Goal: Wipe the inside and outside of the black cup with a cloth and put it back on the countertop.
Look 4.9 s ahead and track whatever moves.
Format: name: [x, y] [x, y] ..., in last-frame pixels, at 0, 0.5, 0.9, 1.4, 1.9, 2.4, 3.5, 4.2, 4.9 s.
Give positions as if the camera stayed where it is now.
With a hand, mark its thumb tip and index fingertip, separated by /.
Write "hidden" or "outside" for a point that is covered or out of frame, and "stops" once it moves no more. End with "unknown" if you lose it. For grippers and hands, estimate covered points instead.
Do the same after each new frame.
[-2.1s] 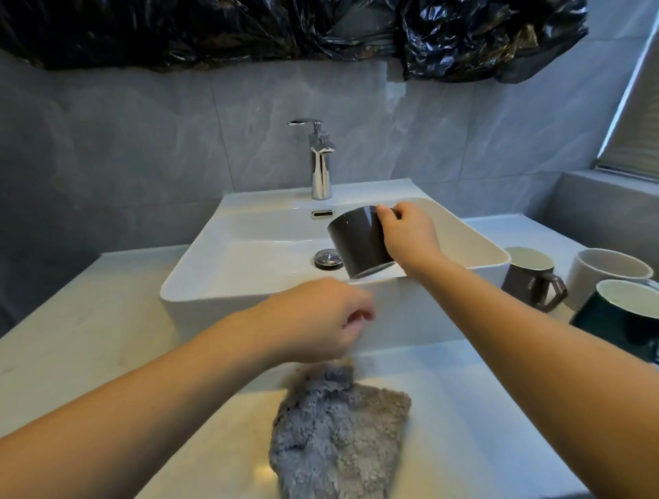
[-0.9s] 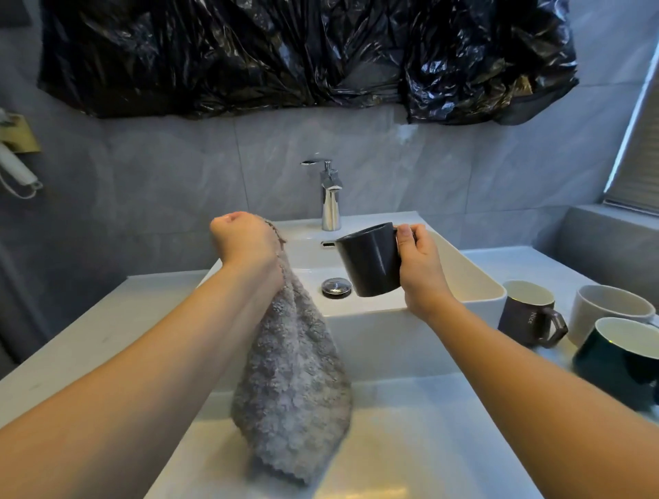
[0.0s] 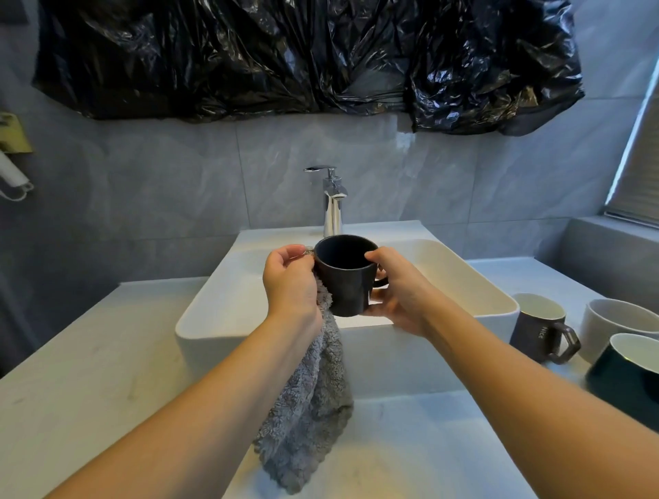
black cup: [346, 274] [344, 281] [344, 276] [343, 262] [355, 261] [363, 258] [370, 277] [422, 445] [433, 420]
gray fluffy cloth: [309, 396] [308, 396] [298, 383] [295, 391] [299, 401] [298, 378] [292, 398] outside outside
left hand: [310, 264]/[305, 249] [312, 266]/[310, 247] [292, 283]/[301, 265] [304, 288]/[298, 295] [348, 306]/[364, 285] [341, 291]/[350, 284] [346, 303]/[364, 299] [400, 467]/[421, 451] [403, 462]/[435, 438]
right hand: [364, 259]/[358, 262] [353, 271]/[353, 272] [352, 274]/[359, 246] [342, 299]/[345, 250] [366, 263]/[373, 247] [373, 254]/[380, 242] [407, 274]/[414, 279] [456, 497]/[485, 470] [448, 480]/[504, 483]

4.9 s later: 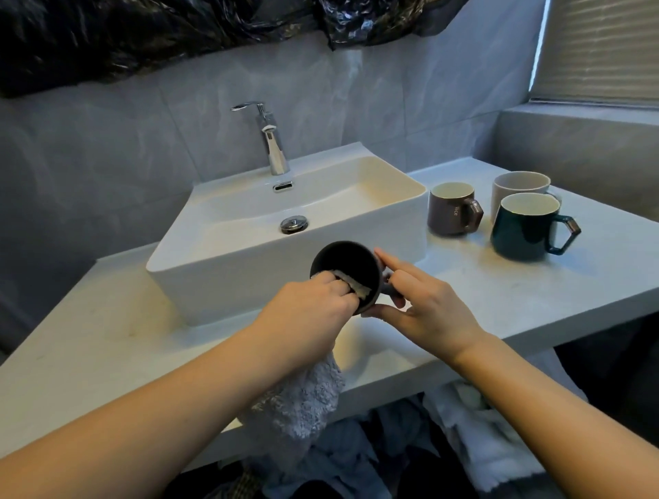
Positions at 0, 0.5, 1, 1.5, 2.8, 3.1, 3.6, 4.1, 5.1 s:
black cup: [348, 276] [350, 291] [352, 288] [375, 285] [364, 286] [362, 286] [368, 285] [362, 288] [368, 289]
gray fluffy cloth: [299, 396] [295, 400] [291, 398] [297, 361] [303, 378] [323, 384] [364, 388] [332, 373] [327, 326]
left hand: [334, 310]/[359, 293] [336, 320]/[354, 309] [348, 320]/[358, 319] [346, 305]/[353, 301] [348, 321]/[354, 323] [346, 330]/[355, 321] [358, 307]/[387, 293] [315, 297]/[340, 261] [359, 347]/[368, 316]
right hand: [363, 311]/[398, 302] [369, 320]/[397, 318] [367, 323]/[376, 303] [392, 291]/[397, 303] [390, 301]/[396, 312] [389, 305]/[399, 313] [389, 303]/[401, 313] [391, 303]/[401, 313] [390, 305]/[400, 318]

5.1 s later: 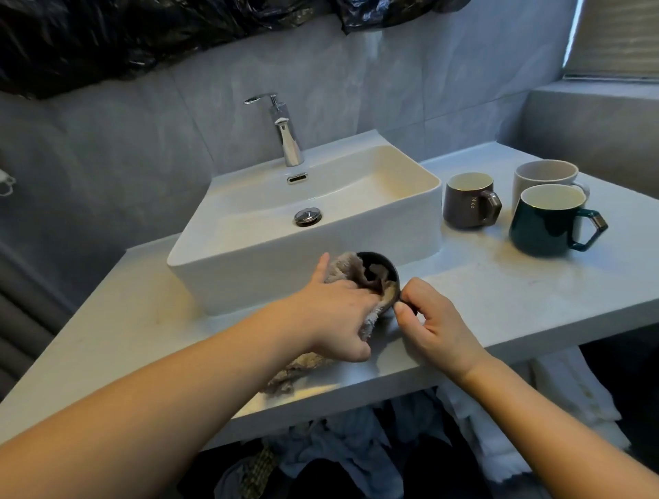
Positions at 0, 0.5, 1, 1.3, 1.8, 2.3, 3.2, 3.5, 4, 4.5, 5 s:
gray fluffy cloth: [335, 321] [338, 336] [341, 343] [328, 315] [376, 260] [331, 281] [336, 270] [336, 277] [355, 254] [364, 255] [371, 259]
left hand: [365, 343]/[376, 311] [366, 326]/[370, 312] [365, 323]/[390, 305] [344, 301]/[381, 277] [328, 287]/[358, 291] [339, 263]/[368, 271] [336, 247]/[379, 264] [351, 261]/[371, 271] [334, 256]/[339, 219] [337, 260]/[346, 250] [358, 268]/[375, 264]
right hand: [396, 302]/[407, 315] [397, 300]/[407, 313] [398, 298]/[407, 310] [401, 293]/[407, 305] [399, 282]/[402, 292] [400, 283]/[402, 292] [397, 271]/[391, 283] [397, 271]/[392, 282] [399, 271]/[394, 284] [397, 273]/[394, 284] [397, 271]/[400, 283]

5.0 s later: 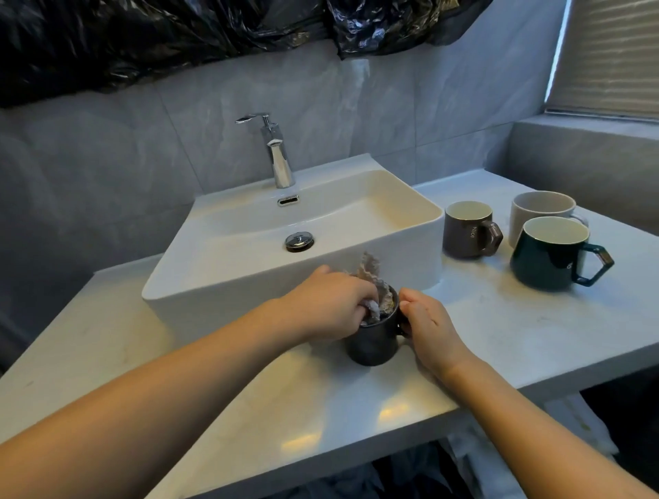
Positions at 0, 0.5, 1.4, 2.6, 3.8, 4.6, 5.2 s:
gray fluffy cloth: [373, 294] [368, 284] [372, 303] [374, 303] [380, 312] [374, 323] [377, 323]
left hand: [360, 304]/[377, 300] [352, 288]/[364, 259] [354, 301]/[381, 291] [327, 309]/[356, 316] [349, 348]/[370, 323] [369, 329]/[376, 335] [382, 313]/[372, 311]

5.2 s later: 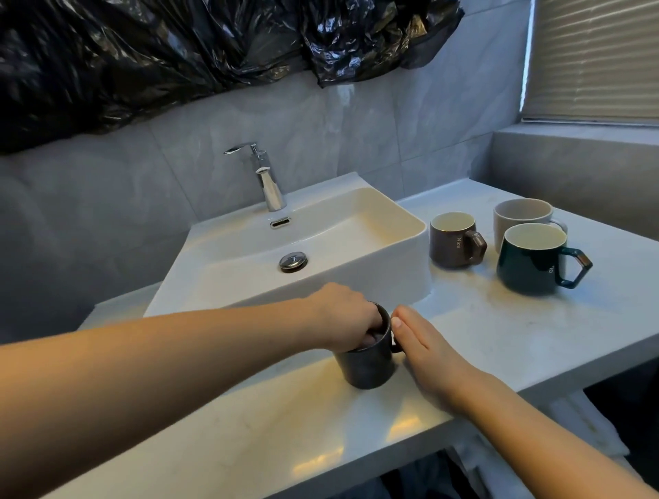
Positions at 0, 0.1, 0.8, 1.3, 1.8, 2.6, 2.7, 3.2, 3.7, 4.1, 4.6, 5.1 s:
gray fluffy cloth: [369, 339] [370, 335] [363, 339] [376, 323] [360, 340] [370, 321] [366, 325] [359, 322] [343, 312] [310, 368] [352, 351] [365, 336]
left hand: [373, 329]/[363, 327] [372, 327]/[363, 327] [361, 327]/[351, 327] [354, 325]/[356, 328] [360, 322]/[356, 325] [374, 317]/[366, 293] [367, 309]/[367, 290] [354, 302]/[341, 291] [328, 297]/[335, 276] [340, 341]/[347, 343] [377, 359]/[371, 307] [374, 320]/[377, 301]
right hand: [393, 319]/[397, 340] [392, 319]/[396, 341] [393, 318]/[396, 341] [391, 316]/[396, 341] [392, 318]/[396, 340] [391, 318]/[395, 339] [391, 318]/[394, 339] [390, 319]/[394, 341] [390, 320]/[393, 341] [391, 319]/[394, 342] [391, 310]/[385, 328] [389, 315]/[388, 336]

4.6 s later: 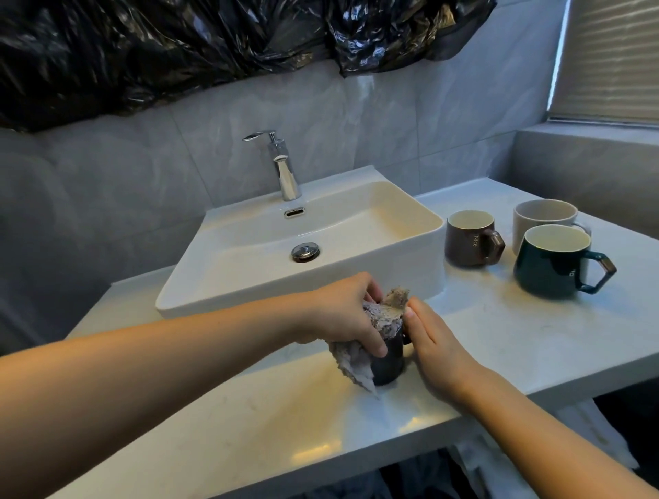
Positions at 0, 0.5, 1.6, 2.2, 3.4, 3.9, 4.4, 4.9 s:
black cup: [383, 353] [384, 348] [369, 338] [356, 303] [348, 302] [352, 304] [371, 308] [383, 317]
gray fluffy cloth: [362, 342] [377, 328] [297, 321] [311, 301] [342, 391] [300, 387] [314, 373] [345, 341]
left hand: [387, 351]/[384, 300] [386, 313]/[391, 293] [275, 296]/[261, 292] [327, 278]/[314, 252] [321, 384]/[347, 351] [308, 338]/[317, 328] [321, 326]/[317, 303] [333, 277]/[323, 272]
right hand: [404, 304]/[396, 322] [402, 309]/[399, 330] [399, 311]/[385, 327] [386, 275]/[363, 289] [386, 287]/[366, 304] [391, 277]/[366, 286] [348, 270]/[388, 265] [364, 275]/[389, 268]

